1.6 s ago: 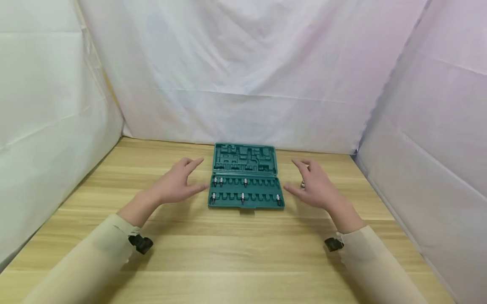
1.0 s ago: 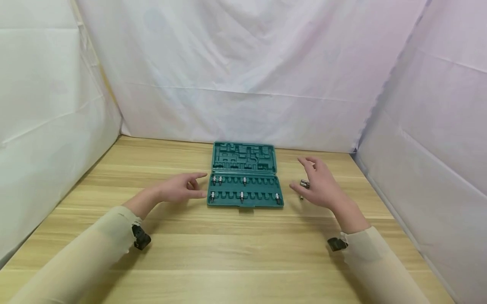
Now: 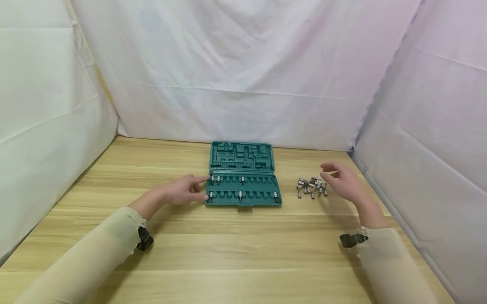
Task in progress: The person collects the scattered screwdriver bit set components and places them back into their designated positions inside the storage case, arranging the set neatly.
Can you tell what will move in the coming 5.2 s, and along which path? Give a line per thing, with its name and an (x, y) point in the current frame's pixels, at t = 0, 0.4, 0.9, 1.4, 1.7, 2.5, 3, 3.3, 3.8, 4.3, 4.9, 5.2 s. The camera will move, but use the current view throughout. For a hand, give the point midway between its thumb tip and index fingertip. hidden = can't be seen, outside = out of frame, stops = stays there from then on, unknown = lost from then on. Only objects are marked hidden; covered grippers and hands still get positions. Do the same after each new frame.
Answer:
silver screwdriver bit socket: (325, 191) (325, 191) (325, 191) (326, 192) (328, 195) (321, 188) (317, 180) (317, 176) (303, 172) (286, 174) (263, 171) (250, 171)
right hand: (322, 170) (332, 185) (330, 195) (330, 196) (331, 199) (324, 192) (321, 180) (320, 178) (305, 172) (288, 173) (263, 171) (251, 170)

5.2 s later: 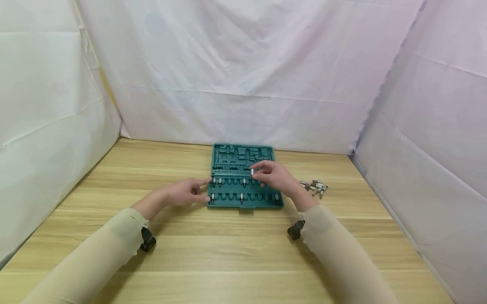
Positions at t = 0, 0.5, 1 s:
silver screwdriver bit socket: (252, 173) (239, 173) (233, 172)
right hand: (252, 172) (238, 172) (232, 172)

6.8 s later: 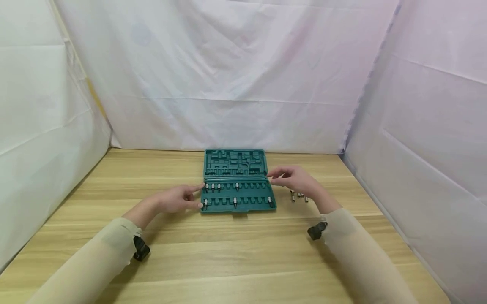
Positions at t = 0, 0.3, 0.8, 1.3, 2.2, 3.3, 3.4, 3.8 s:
silver screwdriver bit socket: (306, 198) (306, 198) (306, 198) (306, 198) (301, 194) (258, 178) (254, 177) (242, 176)
right hand: (271, 179) (290, 182) (307, 194) (309, 200) (304, 196) (257, 176) (254, 176) (242, 175)

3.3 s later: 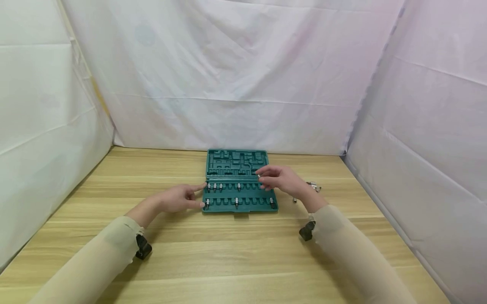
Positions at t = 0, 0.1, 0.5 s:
silver screwdriver bit socket: (259, 178) (255, 177) (244, 176)
right hand: (259, 177) (256, 176) (244, 175)

